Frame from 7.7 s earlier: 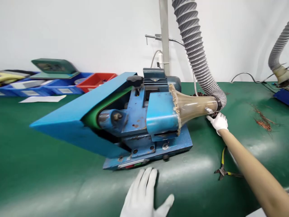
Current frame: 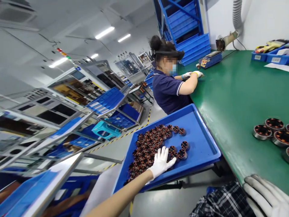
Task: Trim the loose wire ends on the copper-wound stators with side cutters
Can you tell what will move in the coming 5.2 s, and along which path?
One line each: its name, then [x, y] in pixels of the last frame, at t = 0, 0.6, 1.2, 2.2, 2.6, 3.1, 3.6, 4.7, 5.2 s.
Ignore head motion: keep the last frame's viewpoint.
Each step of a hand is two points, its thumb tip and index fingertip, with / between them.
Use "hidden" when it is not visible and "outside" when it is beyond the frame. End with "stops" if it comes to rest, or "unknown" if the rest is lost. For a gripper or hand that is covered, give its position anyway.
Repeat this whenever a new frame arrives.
bunch of copper-wound stators: [178, 152] [196, 139] [195, 139] [226, 134] [265, 138] stops
bunch of copper-wound stators: [176, 130] [176, 130] [176, 130] [176, 130] [176, 130] [176, 130] [188, 131] [183, 133] [182, 143]
left hand: [172, 158]/[170, 152] [191, 138]/[190, 133] [192, 145]/[191, 140] [222, 138]/[231, 139] [234, 120]/[238, 117] [195, 137]/[192, 130] [190, 130]/[188, 126] [186, 135]/[185, 131] [188, 141]/[187, 138]
right hand: [248, 204]/[243, 187] [251, 196]/[244, 182] [254, 196]/[245, 183] [240, 179]/[245, 179] [250, 182]/[249, 179] [261, 193]/[252, 183] [262, 196]/[252, 184] [266, 196]/[256, 184] [269, 198]/[257, 184]

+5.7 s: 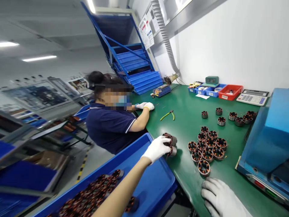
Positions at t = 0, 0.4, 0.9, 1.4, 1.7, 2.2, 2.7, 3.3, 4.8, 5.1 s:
copper-wound stator: [204, 168] [204, 168] [213, 179] outside outside outside outside outside outside outside
bunch of copper-wound stators: [169, 145] [194, 139] [194, 133] stops
left hand: [172, 146]/[171, 142] [194, 138]/[197, 135] [220, 189]/[216, 184] outside outside outside outside outside outside outside
right hand: [205, 196]/[202, 195] [202, 196]/[203, 196] outside outside outside outside outside outside outside outside

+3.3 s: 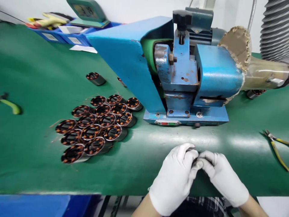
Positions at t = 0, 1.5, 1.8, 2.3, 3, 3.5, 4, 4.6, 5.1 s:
yellow-handled side cutters: [277, 145] [277, 145] [277, 145] [277, 145] [277, 145] [275, 141] [235, 193] [225, 189] [255, 143]
copper-wound stator: [193, 160] [192, 179] [197, 175] [192, 180] [187, 161] [200, 171] hidden hidden [183, 157]
left hand: [194, 166]/[199, 157] [192, 184]/[209, 180] [195, 181]/[205, 161] [195, 186]/[207, 180] [192, 172]/[194, 155] [208, 179]/[211, 157] [202, 172]/[209, 176] [204, 173]/[209, 177] [184, 167]/[189, 140]
right hand: [198, 160]/[197, 169] [207, 165]/[207, 177] [210, 167]/[206, 176] [208, 165]/[207, 176] [217, 159]/[203, 159] [268, 140]/[279, 137] [231, 204]/[221, 194] [219, 194]/[214, 185] [257, 136]/[248, 134]

